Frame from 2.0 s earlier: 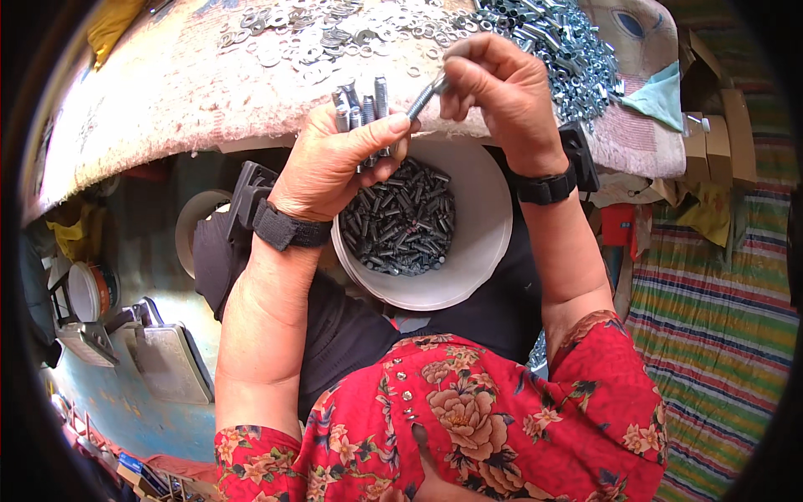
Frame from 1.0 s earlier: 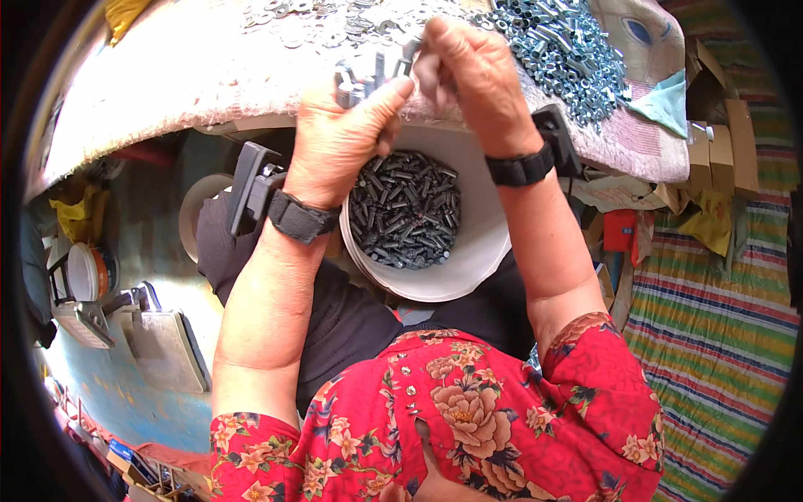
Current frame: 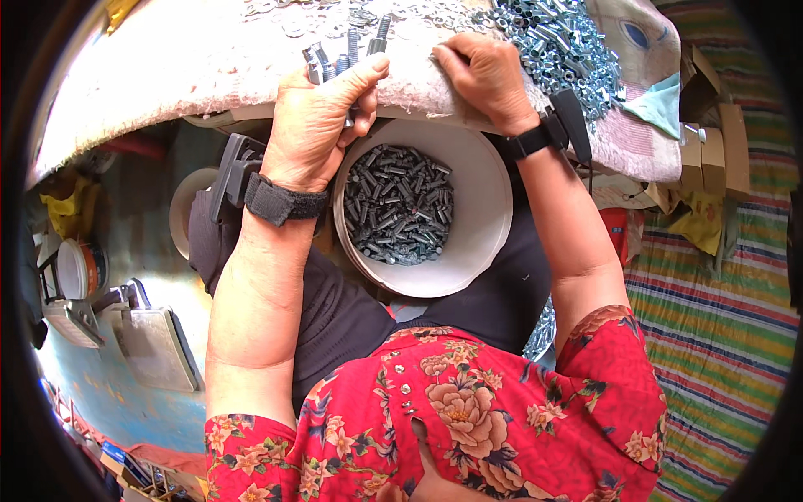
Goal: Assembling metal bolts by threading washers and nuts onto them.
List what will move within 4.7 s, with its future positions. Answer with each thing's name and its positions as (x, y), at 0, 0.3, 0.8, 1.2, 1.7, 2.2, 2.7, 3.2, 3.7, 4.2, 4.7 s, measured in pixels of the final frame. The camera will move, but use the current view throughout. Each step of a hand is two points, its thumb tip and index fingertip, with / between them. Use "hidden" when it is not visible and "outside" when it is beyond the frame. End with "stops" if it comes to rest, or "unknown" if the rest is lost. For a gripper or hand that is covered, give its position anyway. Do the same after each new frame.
bunch of steel bolts: (334, 65) (345, 68) (388, 84) (413, 94) (416, 82) (393, 71) (409, 83) (431, 106) (400, 102) (429, 125) (439, 148)
steel bolt: (380, 38) (394, 46) (432, 75) (452, 84) (460, 85) (446, 63) (466, 86) (479, 122) (482, 130) (484, 138) (463, 162)
metal sleeve: (376, 48) (389, 55) (426, 82) (445, 90) (457, 88) (441, 70) (457, 94) (473, 124) (473, 134) (473, 143) hidden
flat washer: hidden hidden (459, 52) (472, 66) (466, 78) (445, 65) (463, 88) (481, 121) (480, 130) (480, 140) hidden
hex nut: hidden hidden hidden hidden hidden hidden (485, 74) (496, 111) (490, 123) (485, 135) hidden
left hand: (379, 61)/(381, 70) (391, 68)/(392, 77) (431, 98)/(419, 95) (442, 108)/(432, 93) (459, 98)/(452, 98) (432, 81)/(429, 77) (450, 101)/(449, 98) (467, 133)/(456, 134) (451, 125)/(446, 122) (464, 155)/(458, 157) (464, 183)/(460, 176)
right hand: (434, 49)/(447, 46) (423, 50)/(442, 48) (462, 38)/(447, 44) (477, 49)/(453, 46) (478, 72)/(462, 74) (479, 12)/(485, 15) (490, 85)/(476, 61) (494, 119)/(497, 116) (558, 202)/(468, 111) (485, 142)/(490, 134) (473, 152)/(472, 148)

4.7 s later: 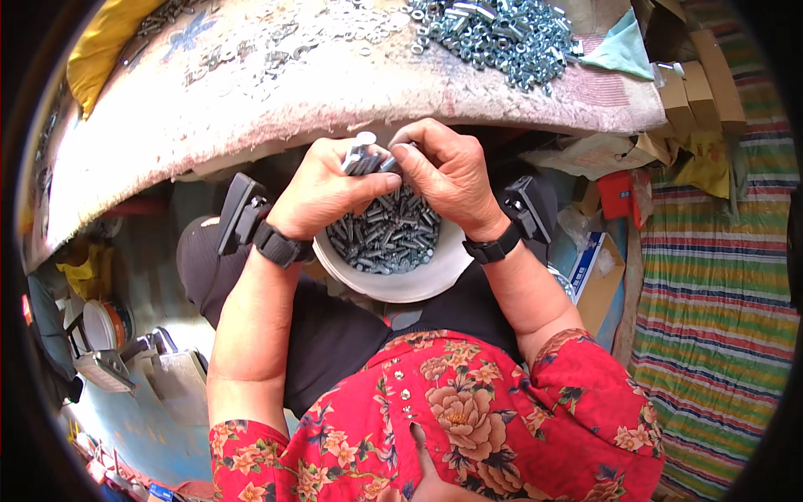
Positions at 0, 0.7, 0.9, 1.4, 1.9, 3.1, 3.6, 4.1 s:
bunch of steel bolts: (364, 157) (229, 274) (241, 308) (235, 285) (242, 299) hidden hidden hidden
steel bolt: hidden (253, 235) (260, 275) (253, 246) (259, 259) hidden hidden hidden
left hand: (395, 183)/(393, 178) (257, 259)/(262, 263) (260, 291)/(262, 292) (252, 279)/(257, 281) (259, 282)/(262, 282) unknown
right hand: (397, 151)/(398, 147) (532, 163)/(537, 158) (530, 166)/(536, 162) (541, 160)/(549, 162) (545, 200)/(574, 187) unknown

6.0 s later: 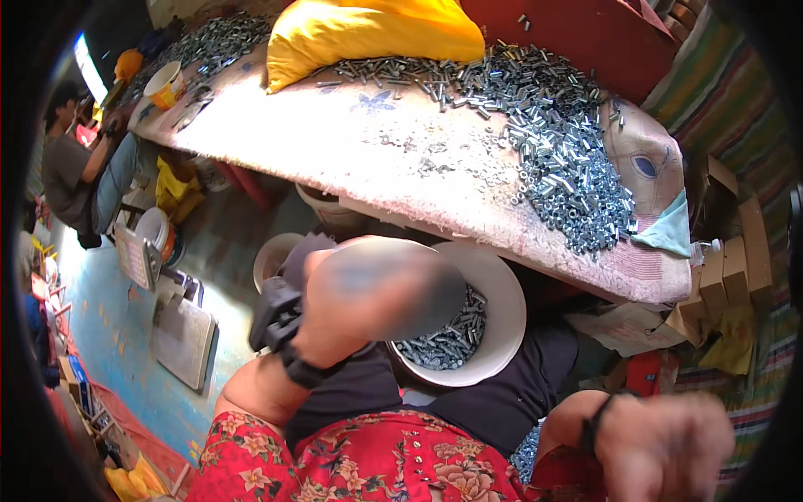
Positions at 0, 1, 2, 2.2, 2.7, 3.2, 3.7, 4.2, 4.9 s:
bunch of steel bolts: hidden (424, 188) (451, 226) (446, 220) (439, 216) (431, 206) (399, 179) (402, 181) (414, 187)
steel bolt: hidden (448, 178) (476, 223) (479, 214) (475, 209) (474, 201) (440, 167) (444, 168) (457, 178)
metal sleeve: hidden (492, 115) (495, 219) (469, 215) (470, 208) (466, 204) (435, 173) (438, 174) (450, 184)
flat washer: hidden hidden hidden hidden hidden hidden hidden (472, 186) (498, 198)
left hand: (415, 276)/(429, 259) (444, 189)/(443, 191) (461, 228)/(466, 220) (460, 224)/(469, 210) (455, 222)/(463, 202) (454, 207)/(455, 204) (428, 178)/(429, 175) (429, 176)/(428, 183) (441, 187)/(441, 189)

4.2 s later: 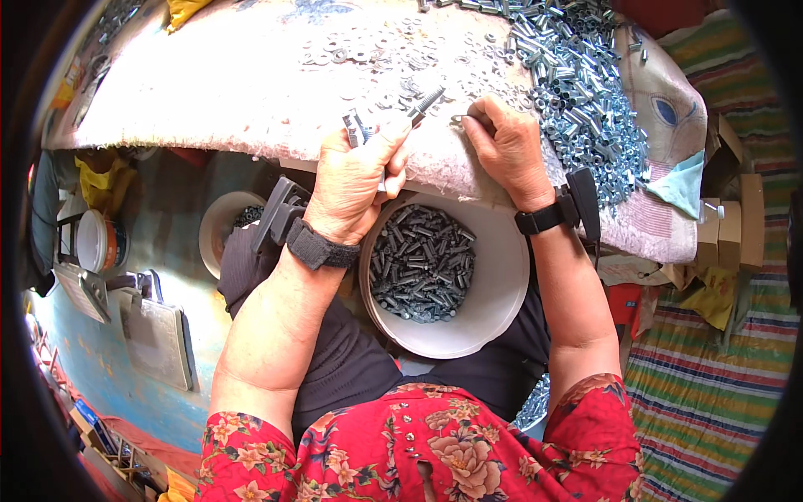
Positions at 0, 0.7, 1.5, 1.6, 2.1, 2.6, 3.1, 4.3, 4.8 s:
bunch of steel bolts: (358, 132) (377, 138) (430, 156) (436, 159) (450, 169) (448, 174) (437, 168) (440, 173) (446, 180)
steel bolt: (425, 105) (447, 118) (496, 162) (498, 168) (518, 182) (511, 176) (500, 169) (502, 180) (506, 188)
metal sleeve: (415, 115) (435, 128) (482, 166) (487, 170) (505, 184) (499, 182) (487, 175) (490, 184) (496, 192)
flat washer: (458, 119) (493, 134) (527, 150) (524, 160) (523, 180) (504, 179) (494, 172) (496, 183) (501, 191)
hex nut: hidden hidden hidden hidden hidden hidden hidden (553, 182) (523, 179)
left hand: (403, 119)/(400, 131) (422, 135)/(421, 135) (474, 168)/(470, 167) (478, 173)/(472, 171) (493, 187)/(492, 186) (490, 186)/(487, 186) (479, 177)/(476, 179) (483, 186)/(478, 188) (486, 193)/(477, 202)
right hand: (468, 121)/(473, 116) (504, 138)/(504, 125) (532, 146)/(519, 141) (532, 153)/(514, 142) (554, 172)/(529, 159) (561, 172)/(567, 159) (578, 171)/(582, 152) (550, 188)/(556, 181) (523, 195)/(528, 187)

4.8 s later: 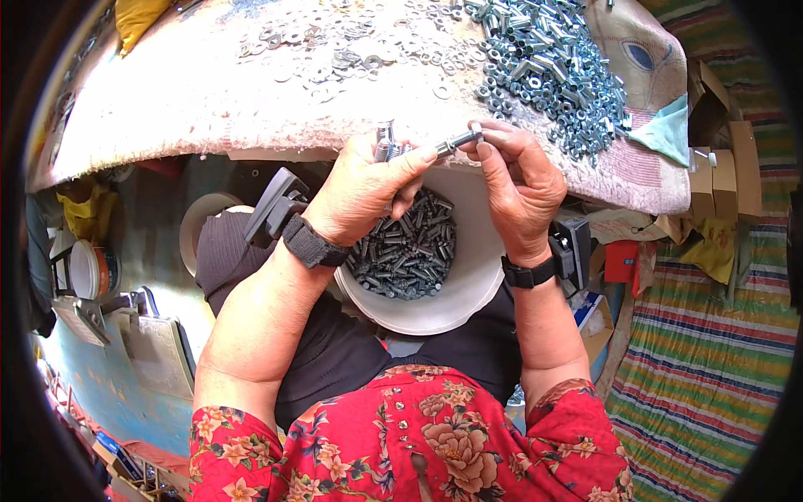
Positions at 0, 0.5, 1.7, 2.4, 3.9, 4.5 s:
bunch of steel bolts: (388, 143) (405, 165) (400, 181) (420, 174) (403, 156) (396, 171)
steel bolt: (455, 142) (465, 174) (470, 193) hidden hidden hidden
steel bolt: hidden hidden hidden hidden (454, 146) (446, 169)
metal sleeve: (444, 148) (455, 174) (452, 194) hidden hidden hidden
metal sleeve: hidden hidden hidden hidden (510, 122) (429, 170)
flat washer: (450, 146) (464, 174) (462, 194) hidden hidden hidden
hex nut: (476, 131) (490, 170) (484, 191) hidden hidden hidden
left hand: (433, 150)/(425, 161) (444, 182)/(440, 183) (446, 201)/(442, 210) (457, 178)/(466, 169) (439, 158)/(443, 175) (426, 179)/(432, 161)
right hand: (479, 149)/(482, 138) (483, 159)/(498, 128) (496, 206)/(499, 194) (443, 211)/(441, 186) (526, 119)/(525, 113) (449, 164)/(449, 166)

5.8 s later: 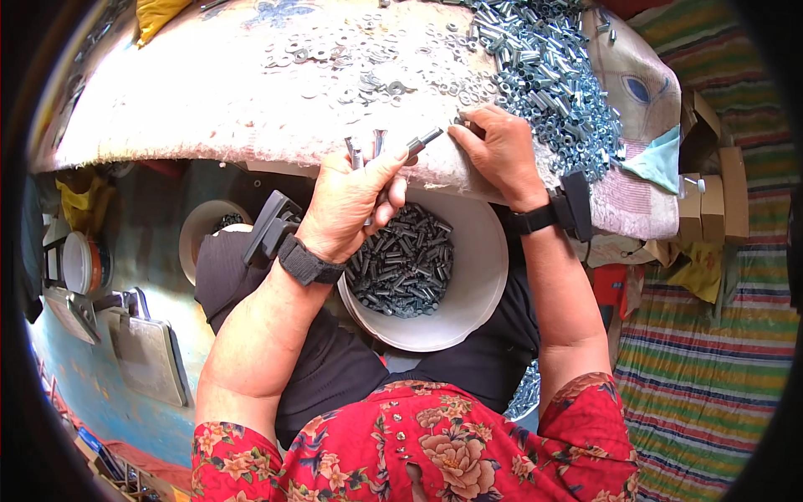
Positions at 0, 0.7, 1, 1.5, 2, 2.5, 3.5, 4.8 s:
bunch of steel bolts: (366, 151) (405, 157) (445, 188) (447, 186) (440, 190) (433, 194) (453, 240) (428, 209)
steel bolt: (424, 141) (458, 151) (490, 187) (493, 192) (491, 196) (484, 208) (502, 255) hidden
metal sleeve: (415, 147) (453, 155) (486, 189) (486, 195) (481, 200) (476, 211) (495, 252) hidden
flat washer: (462, 122) (471, 136) (496, 184) (495, 191) (491, 197) (486, 208) (505, 255) hidden
hex nut: hidden hidden hidden (514, 155) (511, 189) (504, 203) (521, 258) hidden
left hand: (404, 151)/(403, 161) (441, 157)/(443, 168) (476, 191)/(474, 206) (478, 193)/(476, 210) (470, 199)/(470, 217) (466, 208)/(465, 222) (481, 248)/(476, 249) (467, 221)/(468, 224)
right hand: (457, 126)/(466, 119) (480, 137)/(482, 140) (508, 184)/(500, 181) (511, 158)/(519, 155) (513, 201)/(513, 177) (498, 214)/(504, 204) (600, 193)/(551, 175) (528, 199)/(513, 198)

